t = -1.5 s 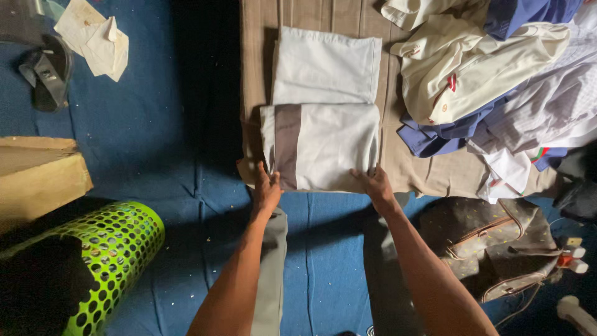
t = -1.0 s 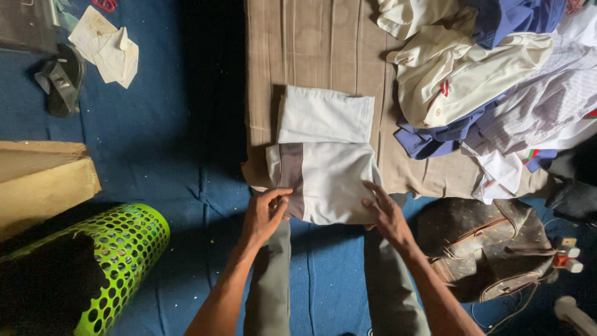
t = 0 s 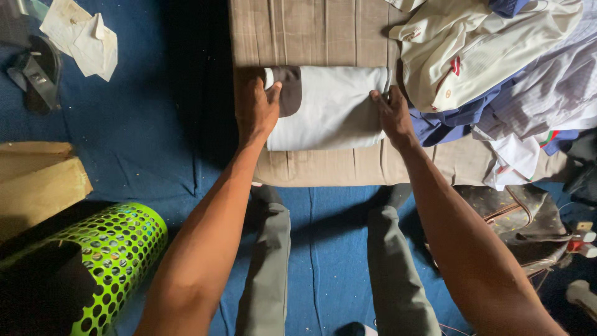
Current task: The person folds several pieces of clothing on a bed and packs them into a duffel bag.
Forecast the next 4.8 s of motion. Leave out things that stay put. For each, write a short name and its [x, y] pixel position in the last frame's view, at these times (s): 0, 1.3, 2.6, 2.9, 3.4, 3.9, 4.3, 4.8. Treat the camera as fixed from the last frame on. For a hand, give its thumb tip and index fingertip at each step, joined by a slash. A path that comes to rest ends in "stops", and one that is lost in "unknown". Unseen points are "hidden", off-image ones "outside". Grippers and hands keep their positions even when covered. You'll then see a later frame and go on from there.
light grey garment with brown patches: [326, 107] [321, 118] [354, 187] [384, 282] outside outside outside [591, 330]
left hand: [279, 84]/[260, 77] [309, 133]/[305, 101] [345, 194]/[341, 186] [373, 294]/[362, 263] outside outside outside [517, 257]/[525, 248]
right hand: [373, 92]/[387, 104] [327, 120]/[330, 88] [381, 191]/[368, 186] [419, 277]/[395, 267] outside outside outside outside/[578, 333]

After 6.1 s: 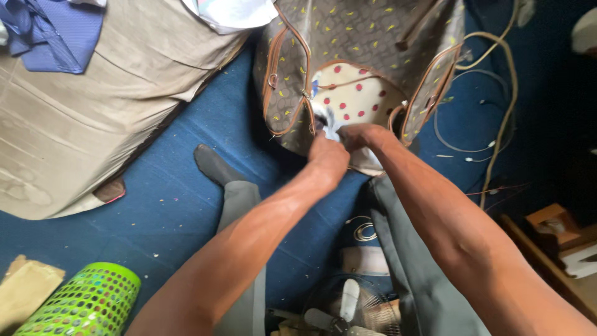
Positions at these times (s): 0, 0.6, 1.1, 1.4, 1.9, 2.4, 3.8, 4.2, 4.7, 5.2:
light grey garment with brown patches: [327, 122] [344, 101] [359, 83] [370, 77] [384, 98] [398, 94] [387, 92] [386, 99] [387, 88] [411, 136]
brown patterned duffel bag: [359, 65] [361, 67] [358, 58] [366, 55] [379, 50] [398, 54] [386, 38] [384, 51] [382, 54] [403, 101]
left hand: [338, 161]/[338, 162] [331, 159]/[333, 159] [342, 153]/[337, 154] [348, 148]/[342, 145] [365, 112]/[337, 74] [381, 76]/[356, 70] [380, 73]/[380, 66] [387, 91]/[375, 70] [389, 85]/[368, 76] [309, 170]/[301, 139]
right hand: [346, 153]/[342, 146] [375, 96]/[379, 71] [324, 111]/[305, 91] [347, 111]/[332, 90] [410, 125]/[428, 105] [454, 109]/[468, 92] [433, 104]/[458, 78] [423, 107]/[449, 84] [417, 101]/[440, 75] [374, 159]/[379, 121]

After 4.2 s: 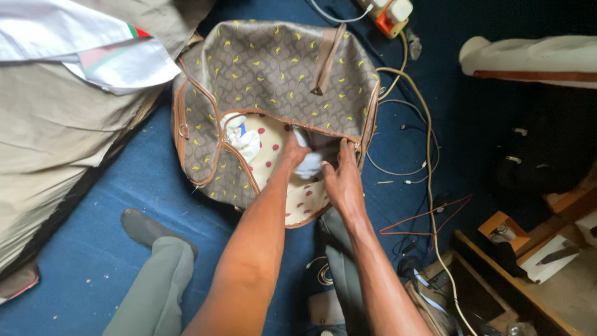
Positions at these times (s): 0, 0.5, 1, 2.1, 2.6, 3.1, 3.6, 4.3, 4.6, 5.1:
light grey garment with brown patches: [311, 157] [302, 148] [280, 201] hidden hidden hidden hidden hidden hidden hidden
brown patterned duffel bag: [275, 114] [270, 117] [333, 123] stops
left hand: [310, 149]/[297, 131] [303, 145]/[284, 137] [120, 263]/[128, 221] unknown
right hand: [325, 165]/[347, 141] [316, 160]/[335, 133] [242, 232]/[250, 187] unknown

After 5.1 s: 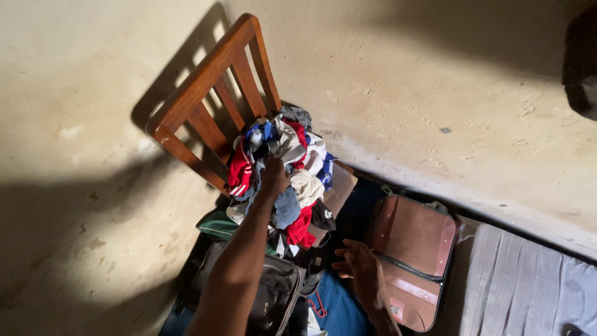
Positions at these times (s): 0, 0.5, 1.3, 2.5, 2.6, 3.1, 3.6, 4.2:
white boxer briefs with grey waistband: [288, 143] [324, 253] outside outside outside outside outside outside
left hand: [287, 170]/[280, 157] [341, 297]/[345, 274] outside outside outside outside outside outside
right hand: [349, 254]/[345, 241] [380, 307]/[374, 288] outside outside outside outside outside outside

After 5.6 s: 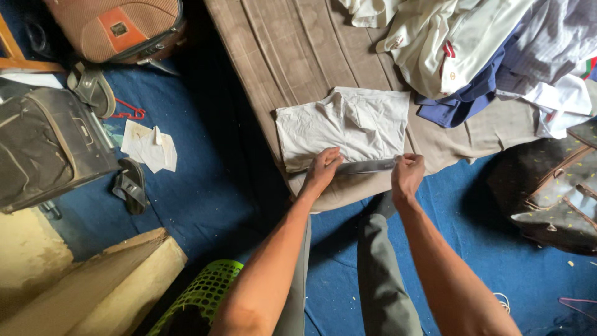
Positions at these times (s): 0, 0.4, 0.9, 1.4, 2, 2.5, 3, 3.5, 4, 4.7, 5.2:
white boxer briefs with grey waistband: [343, 129] [351, 129] [320, 133] [318, 138] [306, 142] [315, 155] [315, 163] [321, 146] [323, 142] [324, 140] [315, 143]
left hand: [342, 158]/[339, 150] [345, 166]/[339, 156] [327, 160]/[325, 161] [313, 172]/[312, 170] [290, 175]/[280, 173] [298, 183]/[293, 192] [293, 177]/[295, 175] [295, 141]/[293, 145] [314, 161]/[312, 136] [310, 146]/[310, 138] [310, 150]/[292, 141]
right hand: [400, 159]/[405, 160] [407, 157]/[411, 152] [326, 184]/[332, 163] [351, 130]/[351, 132] [330, 160]/[340, 147] [345, 185]/[345, 188] [343, 178]/[340, 176] [347, 136]/[347, 143] [354, 138]/[363, 133] [325, 155]/[334, 145] [320, 165]/[326, 148]

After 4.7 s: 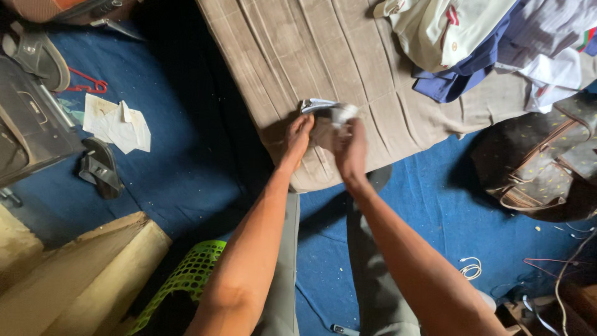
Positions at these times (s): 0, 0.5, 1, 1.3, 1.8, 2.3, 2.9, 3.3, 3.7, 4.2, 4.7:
brown patterned duffel bag: [537, 161] [537, 161] [537, 161] [537, 161] [537, 161] [537, 161] [537, 161] [537, 161] [537, 161] [537, 161] [592, 141]
white boxer briefs with grey waistband: [329, 116] [317, 117] [330, 142] [392, 277] outside outside outside outside outside outside outside
left hand: [312, 121]/[312, 112] [310, 125]/[291, 114] [318, 161]/[325, 155] [362, 305]/[379, 284] outside outside outside outside outside outside outside
right hand: [332, 134]/[342, 122] [323, 142]/[330, 124] [344, 166]/[339, 153] [421, 292]/[384, 267] outside outside outside outside outside outside outside

